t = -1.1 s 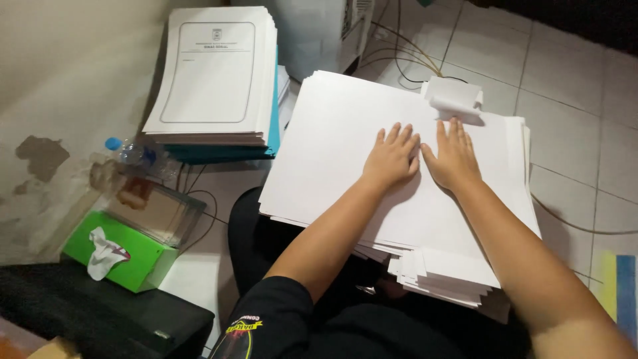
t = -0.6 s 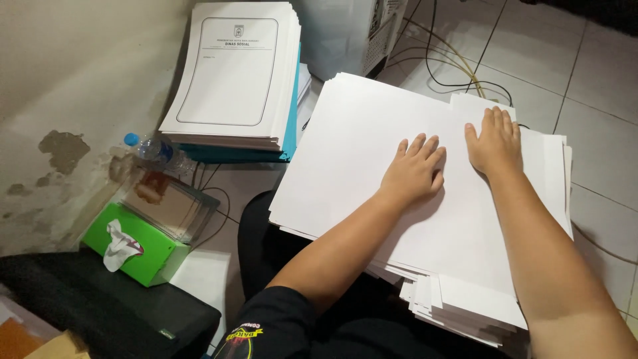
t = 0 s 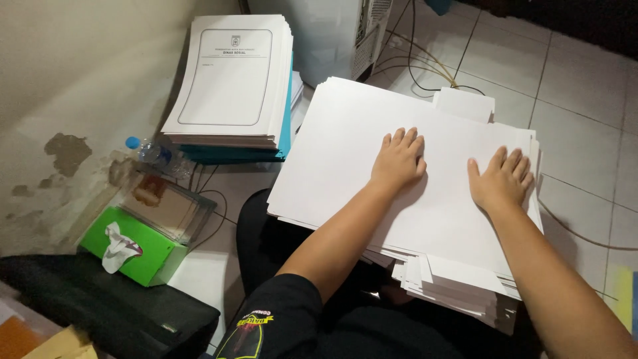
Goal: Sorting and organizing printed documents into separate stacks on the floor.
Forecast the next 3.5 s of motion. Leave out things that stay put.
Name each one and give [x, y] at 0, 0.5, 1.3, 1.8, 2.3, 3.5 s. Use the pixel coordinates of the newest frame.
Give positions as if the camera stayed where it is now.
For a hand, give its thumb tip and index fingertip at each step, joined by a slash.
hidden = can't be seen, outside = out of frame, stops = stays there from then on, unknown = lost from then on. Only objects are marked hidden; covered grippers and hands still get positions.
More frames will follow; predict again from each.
white printed cover sheet with crest and border: [227, 78] [227, 78] [227, 78] [227, 78] [225, 75] [456, 188]
left hand: [421, 160]/[420, 139] [418, 156]/[417, 133] [394, 137]/[395, 115] [271, 114]/[262, 107] [257, 125]/[245, 126] [478, 267]/[481, 232]
right hand: [472, 160]/[506, 149] [448, 238]/[470, 213] [402, 147]/[416, 121] [383, 175]/[393, 150] [382, 173]/[392, 149] [523, 236]/[507, 221]

